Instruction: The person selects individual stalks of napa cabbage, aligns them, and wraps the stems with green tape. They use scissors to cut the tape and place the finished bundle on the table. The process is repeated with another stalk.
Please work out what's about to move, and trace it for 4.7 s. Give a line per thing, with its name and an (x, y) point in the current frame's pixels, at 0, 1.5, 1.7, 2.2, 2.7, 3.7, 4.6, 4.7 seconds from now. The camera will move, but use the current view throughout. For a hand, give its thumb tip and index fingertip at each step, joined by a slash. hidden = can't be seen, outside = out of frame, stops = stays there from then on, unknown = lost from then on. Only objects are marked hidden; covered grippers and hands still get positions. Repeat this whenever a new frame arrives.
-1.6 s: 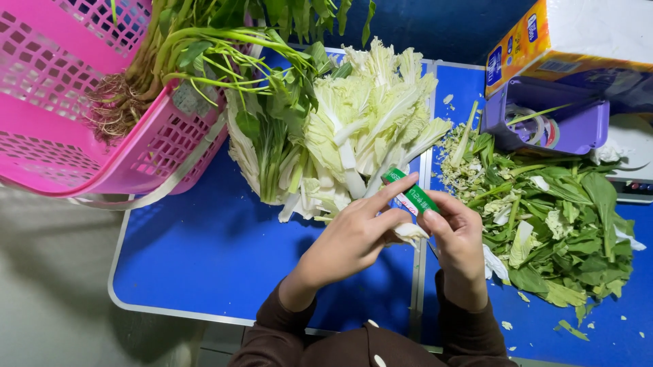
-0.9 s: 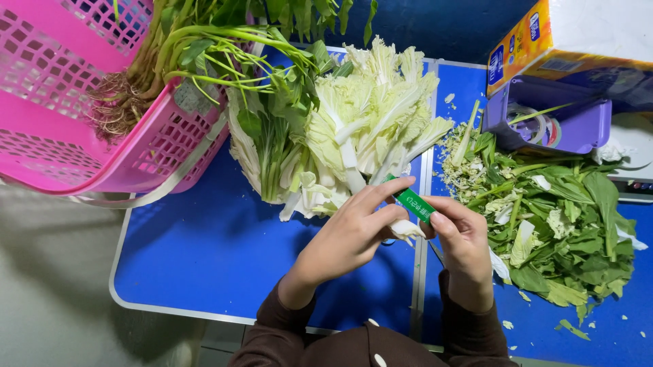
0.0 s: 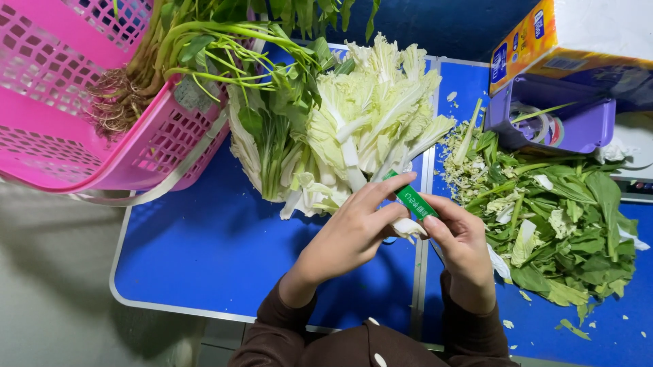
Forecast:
green tape roll: (411, 198) (402, 179) (405, 176) (412, 173) (410, 174) (412, 175) (414, 169) (412, 168)
left hand: (409, 226)/(404, 219) (399, 223)/(401, 216) (404, 222)/(409, 214) (411, 224)/(420, 218) (415, 224)/(421, 218) (410, 222)/(423, 218) (417, 220)/(424, 213) (416, 222)/(425, 213)
right hand: (427, 219)/(416, 195) (427, 196)/(438, 178) (427, 195)/(439, 187) (431, 196)/(442, 194) (440, 189)/(448, 189) (454, 185)/(447, 191) (443, 191)/(455, 182) (444, 187)/(454, 184)

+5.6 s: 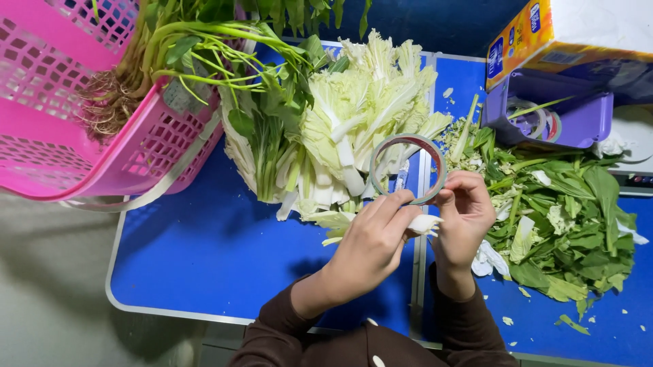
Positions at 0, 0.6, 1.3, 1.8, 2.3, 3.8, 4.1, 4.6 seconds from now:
green tape roll: (407, 169) (416, 171) (401, 162) (410, 167) (402, 166) (419, 227) (424, 213) (452, 197)
small napa cabbage bundle: (393, 225) (396, 227) (388, 217) (389, 220) (389, 218) (341, 206) (336, 200) (349, 197)
left hand: (407, 222)/(419, 212) (414, 228)/(422, 219) (400, 216)/(412, 207) (404, 220)/(417, 210) (410, 217)/(416, 206) (404, 221)/(403, 217) (399, 205)/(403, 203) (382, 190)/(399, 192)
right hand: (442, 184)/(445, 188) (457, 179)/(452, 198) (448, 192)/(442, 184) (438, 184)/(444, 191) (440, 183)/(447, 197) (441, 224)/(452, 229) (448, 202)/(455, 212) (476, 199)/(485, 207)

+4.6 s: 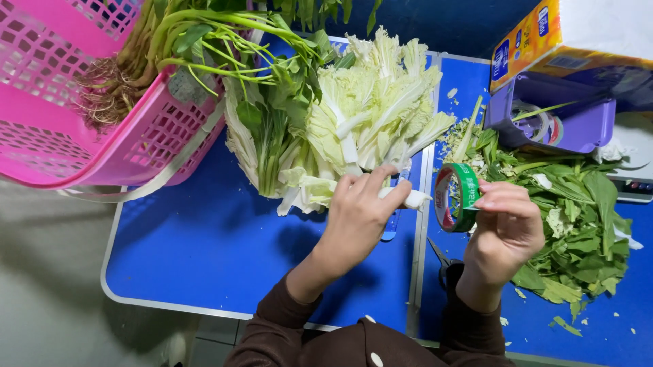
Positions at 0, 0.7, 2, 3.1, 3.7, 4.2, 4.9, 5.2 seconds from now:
green tape roll: (456, 198) (429, 229) (408, 244) (422, 229) (421, 229) (418, 217) (408, 193) (411, 181)
small napa cabbage bundle: (352, 194) (358, 191) (379, 194) (366, 193) (367, 187) (364, 183) (343, 170) (350, 167)
left hand: (386, 188)/(403, 191) (415, 180)/(414, 180) (396, 180)/(389, 174) (412, 178)/(413, 191) (415, 189)/(418, 193) (403, 180)/(410, 185) (370, 162)/(395, 143) (354, 172)/(379, 144)
right hand: (480, 201)/(489, 209) (437, 203)/(436, 207) (400, 221)/(412, 182) (434, 194)/(486, 174) (429, 185)/(486, 158) (421, 183)/(471, 145) (413, 213)/(408, 195) (413, 217)/(414, 201)

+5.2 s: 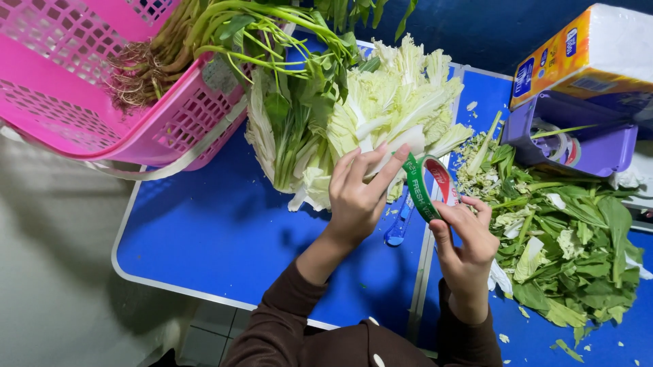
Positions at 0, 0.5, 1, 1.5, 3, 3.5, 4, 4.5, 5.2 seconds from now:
green tape roll: (432, 188) (452, 178) (461, 172) (458, 175) (447, 199) (437, 201) stops
small napa cabbage bundle: (372, 168) (391, 170) (404, 190) (410, 199) (394, 175) (392, 170) stops
left hand: (376, 174)/(405, 148) (389, 166)/(405, 153) (402, 179)/(412, 161) (413, 192)/(424, 169) (401, 184)/(409, 155) (396, 178)/(409, 155) stops
right hand: (431, 223)/(432, 208) (441, 205)/(438, 197) (454, 197)/(449, 189) (462, 198)/(455, 190) (432, 225)/(432, 206) (415, 245)/(435, 204) (425, 233)/(428, 207) (421, 234)/(428, 205) (423, 242)/(445, 201)

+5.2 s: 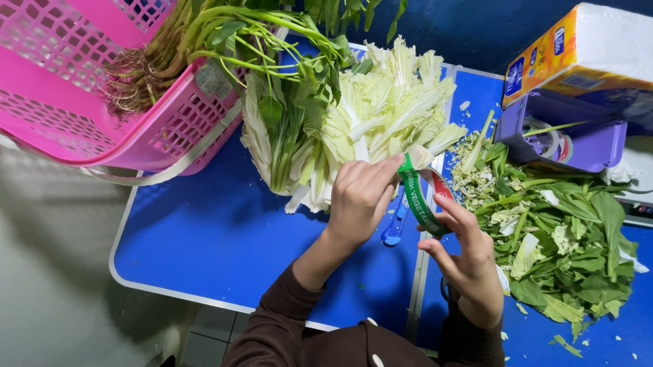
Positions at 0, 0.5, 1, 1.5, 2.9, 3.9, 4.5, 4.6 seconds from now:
green tape roll: (432, 203) (451, 198) (462, 191) (464, 195) (469, 206) (439, 214) (444, 212) (443, 211)
small napa cabbage bundle: (386, 171) (390, 176) (397, 193) (398, 218) (416, 191) (398, 178) stops
left hand: (387, 180)/(402, 158) (388, 182)/(402, 161) (409, 195)/(413, 172) (420, 213)/(426, 187) (425, 193)/(410, 168) (402, 180)/(411, 170) (407, 184)/(421, 171) (403, 184)/(419, 169)
right hand: (420, 241)/(440, 200) (444, 231)/(443, 212) (456, 220)/(456, 204) (463, 225)/(460, 207) (469, 220)/(460, 208) (437, 240)/(434, 214) (448, 243)/(442, 224) (448, 241)/(444, 222)

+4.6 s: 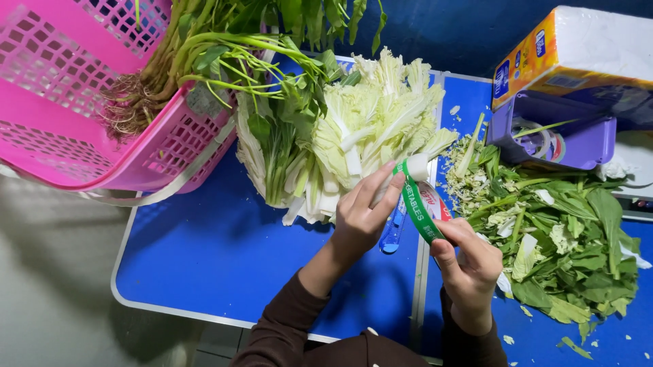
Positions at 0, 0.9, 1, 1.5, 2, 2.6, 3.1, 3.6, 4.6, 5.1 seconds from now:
green tape roll: (432, 214) (443, 201) (449, 201) (453, 199) (454, 202) (457, 205) (448, 220) (443, 222) (442, 212) (438, 213)
small napa cabbage bundle: (386, 183) (398, 208) (401, 215) (399, 221) (393, 235) (400, 219) (394, 244) (395, 251) (388, 243) (386, 242)
black-handled scissors: (445, 277) (445, 277) (445, 277) (445, 277) (445, 277) (445, 277) (445, 277) (445, 277) (451, 270) (478, 260)
left hand: (390, 189)/(404, 175) (395, 195)/(399, 175) (401, 197)/(404, 176) (403, 201)/(404, 182) (407, 207)/(414, 188) (409, 211)/(423, 174) (415, 217)/(429, 203) (415, 213)/(422, 218) (406, 198)/(402, 215) (408, 201)/(412, 206)
right hand: (437, 244)/(433, 225) (439, 229)/(439, 213) (445, 226)/(445, 210) (450, 221)/(448, 204) (453, 221)/(450, 208) (446, 225)/(447, 213) (453, 237)/(447, 230) (460, 227)/(452, 223) (453, 286)/(456, 266) (461, 265)/(490, 242)

